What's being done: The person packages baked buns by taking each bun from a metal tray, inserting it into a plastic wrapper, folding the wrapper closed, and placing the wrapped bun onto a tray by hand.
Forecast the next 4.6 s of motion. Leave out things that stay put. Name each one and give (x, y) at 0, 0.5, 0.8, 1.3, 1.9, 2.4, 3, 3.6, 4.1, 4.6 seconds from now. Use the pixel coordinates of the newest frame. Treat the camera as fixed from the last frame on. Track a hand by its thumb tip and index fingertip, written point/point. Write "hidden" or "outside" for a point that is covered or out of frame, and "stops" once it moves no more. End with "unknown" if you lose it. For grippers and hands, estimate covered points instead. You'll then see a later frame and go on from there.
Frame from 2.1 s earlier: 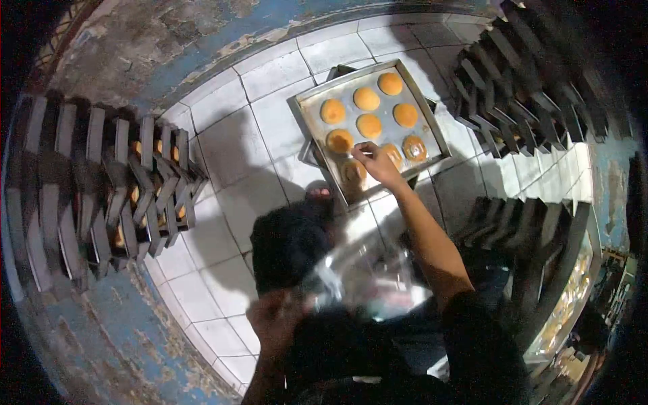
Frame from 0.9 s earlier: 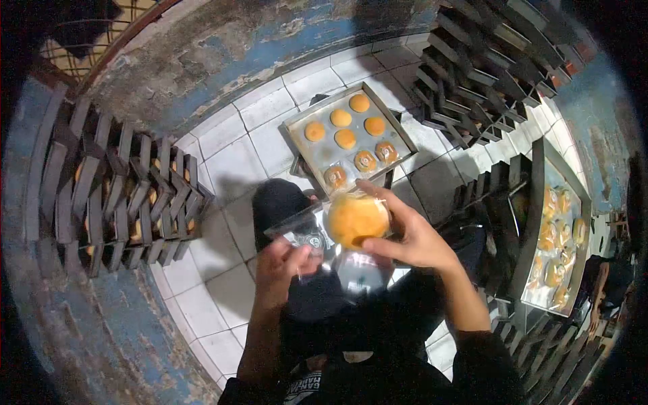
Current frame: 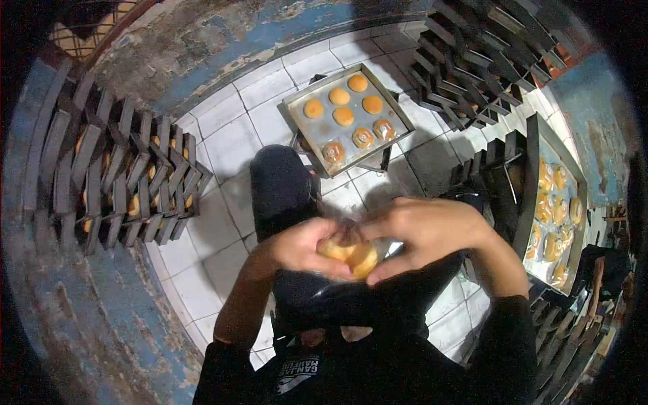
round golden bun: (349, 255) (315, 174) (305, 168) (265, 190) (307, 211) (309, 225) (324, 213) (326, 127) stops
clear plastic wrapper with label: (351, 255) (315, 180) (308, 176) (268, 188) (306, 208) (308, 224) (323, 215) (326, 128) stops
clear plastic wrapper with label: hidden hidden hidden hidden hidden hidden hidden hidden (361, 240) (360, 213)
left hand: (341, 276)/(357, 250) (277, 163)/(312, 146) (263, 163)/(292, 138) (227, 208)/(253, 181) (268, 210)/(263, 207) (280, 244)/(277, 250) (280, 223)/(266, 221) (272, 217)/(257, 220) (288, 223)/(278, 219) (339, 226)/(346, 219)
right hand: (376, 271)/(363, 243) (324, 257)/(312, 237) (318, 253)/(319, 238) (299, 208)/(295, 194) (326, 194)/(327, 187) (337, 226)/(340, 223) (354, 201)/(339, 197) (347, 162)/(352, 143) (371, 259)/(375, 256) (391, 207)/(402, 209)

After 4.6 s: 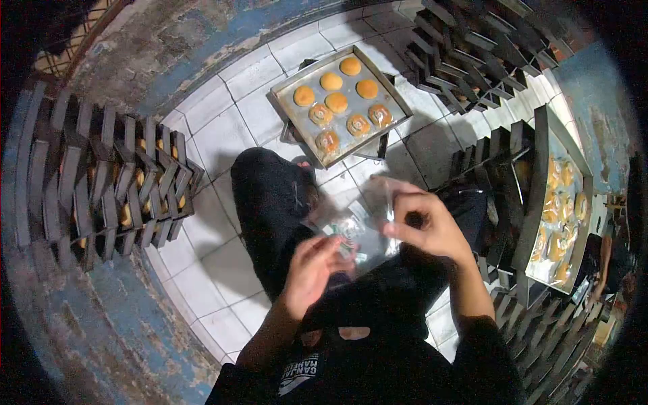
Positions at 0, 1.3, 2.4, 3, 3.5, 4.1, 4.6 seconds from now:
round golden bun: (336, 102) (320, 98) (344, 279) (307, 188) (266, 186) (297, 211) (300, 208)
clear plastic wrapper with label: (353, 227) (326, 196) (350, 267) (309, 190) (271, 191) (298, 201) (301, 209)
left hand: (331, 240)/(339, 230) (288, 184)/(278, 183) (337, 294)/(353, 259) (253, 195)/(290, 167) (211, 197)/(255, 163) (258, 228)/(247, 213) (258, 249)/(253, 252)
right hand: (387, 224)/(400, 224) (325, 91)/(330, 84) (368, 307)/(355, 273) (308, 296)/(303, 277) (321, 308)/(313, 292) (305, 211)/(307, 200) (331, 234)/(332, 225)

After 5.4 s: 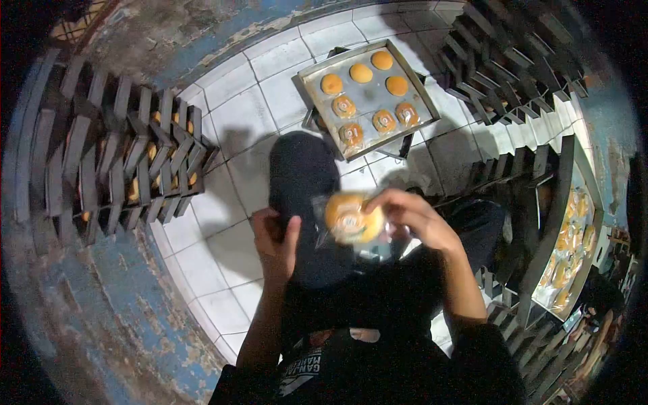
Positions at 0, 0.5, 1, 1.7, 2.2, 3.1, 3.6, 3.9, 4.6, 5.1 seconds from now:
round golden bun: (353, 217) (373, 97) stops
round golden bun: (397, 86) (397, 86) (397, 86) (397, 86) (397, 86) (392, 117) (413, 224) (372, 273) (330, 203) (280, 193)
clear plastic wrapper with label: (350, 220) (373, 98) stops
clear plastic wrapper with label: hidden hidden (375, 241) (370, 217) (345, 172) (344, 153) (374, 248) (371, 289) (330, 221) (283, 205)
left hand: (298, 221)/(281, 215) (288, 214)/(272, 214) (297, 221)/(283, 216) (360, 227)/(367, 228) (308, 188)/(302, 185) (311, 171)/(308, 176) (336, 251)/(334, 209) (360, 308)/(372, 269) (284, 203)/(341, 180) (223, 202)/(288, 163)
right hand: (390, 219)/(374, 208) (390, 123)/(395, 118) (390, 255)/(400, 250) (444, 203)/(465, 205) (419, 129)/(418, 128) (403, 93)/(384, 88) (425, 260)/(432, 190) (403, 311)/(400, 263) (345, 304)/(340, 286) (367, 302)/(363, 284)

